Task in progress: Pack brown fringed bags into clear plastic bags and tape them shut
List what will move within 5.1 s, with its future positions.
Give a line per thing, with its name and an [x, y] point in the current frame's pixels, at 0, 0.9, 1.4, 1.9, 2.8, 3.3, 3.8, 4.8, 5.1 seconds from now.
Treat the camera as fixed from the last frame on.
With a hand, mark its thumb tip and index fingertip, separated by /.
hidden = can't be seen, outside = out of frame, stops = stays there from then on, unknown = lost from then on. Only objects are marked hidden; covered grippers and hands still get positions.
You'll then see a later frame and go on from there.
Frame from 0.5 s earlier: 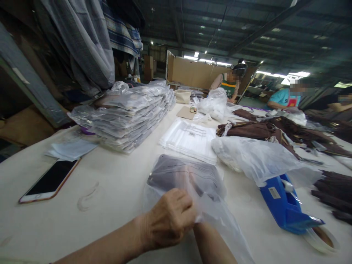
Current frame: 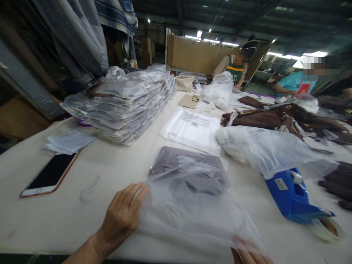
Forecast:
brown bag in clear plastic bag: [188, 180] [189, 179] [192, 180] [191, 178] [184, 173] [185, 172] [191, 179] stops
left hand: [132, 203]/[148, 191] [144, 202]/[157, 199] [154, 168]/[152, 177] [152, 170]/[149, 165] [187, 175]/[197, 171] [183, 175]/[194, 171] [193, 176]/[199, 169] [195, 176]/[199, 169] [185, 174]/[190, 166]

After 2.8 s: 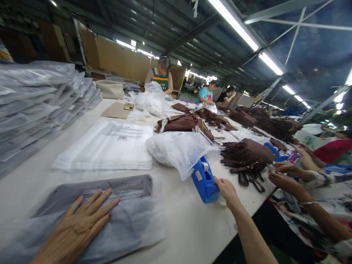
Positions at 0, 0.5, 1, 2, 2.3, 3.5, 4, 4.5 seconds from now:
brown bag in clear plastic bag: [93, 216] [100, 212] [104, 221] [96, 224] [100, 220] hidden hidden [98, 225]
left hand: [102, 215]/[118, 201] [99, 216]/[114, 203] [108, 214]/[119, 199] [109, 214]/[118, 199] [93, 219]/[104, 201] unknown
right hand: [214, 175]/[217, 185] [225, 198]/[221, 201] [177, 226]/[177, 226] [143, 189]/[142, 188] [117, 238]/[121, 211] [227, 197]/[226, 197] [218, 203]/[217, 206] unknown

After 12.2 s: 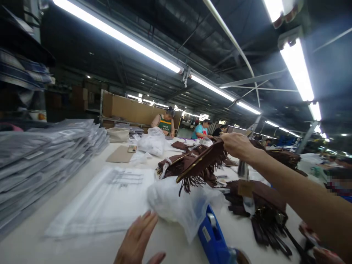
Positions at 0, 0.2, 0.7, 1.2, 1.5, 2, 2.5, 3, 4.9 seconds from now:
brown fringed bag: [202, 164] [181, 189] outside outside outside outside [76, 238] outside outside
left hand: [163, 246]/[162, 214] [152, 226]/[152, 198] outside outside outside outside outside unknown
right hand: [224, 143]/[223, 145] [209, 159]/[212, 165] outside unknown

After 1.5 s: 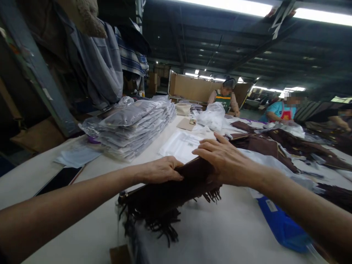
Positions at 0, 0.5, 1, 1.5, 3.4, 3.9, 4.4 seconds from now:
brown fringed bag: [173, 189] [191, 196] [186, 150] [174, 192] [176, 204] [165, 205] [172, 212]
left hand: [183, 182]/[186, 184] [152, 182]/[152, 180] [155, 132]/[156, 135] [143, 197]/[141, 201] [174, 225]/[192, 217] [180, 230]/[189, 225] [143, 194]/[151, 187]
right hand: [208, 175]/[197, 158] [218, 190]/[228, 187] [223, 151]/[223, 153] [209, 217]/[196, 209] [218, 196]/[215, 184] [184, 196]/[187, 186] [196, 211]/[193, 197]

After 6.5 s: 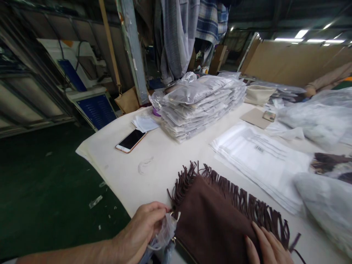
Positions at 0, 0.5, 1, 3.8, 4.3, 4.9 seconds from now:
brown fringed bag: [217, 224] [214, 214] [224, 223] [231, 233] [235, 224] [242, 199]
left hand: [173, 211]/[172, 214] [180, 180]/[201, 194] [211, 215]/[212, 189] [195, 231]/[203, 232] [209, 171]/[201, 178] [236, 182]/[237, 197]

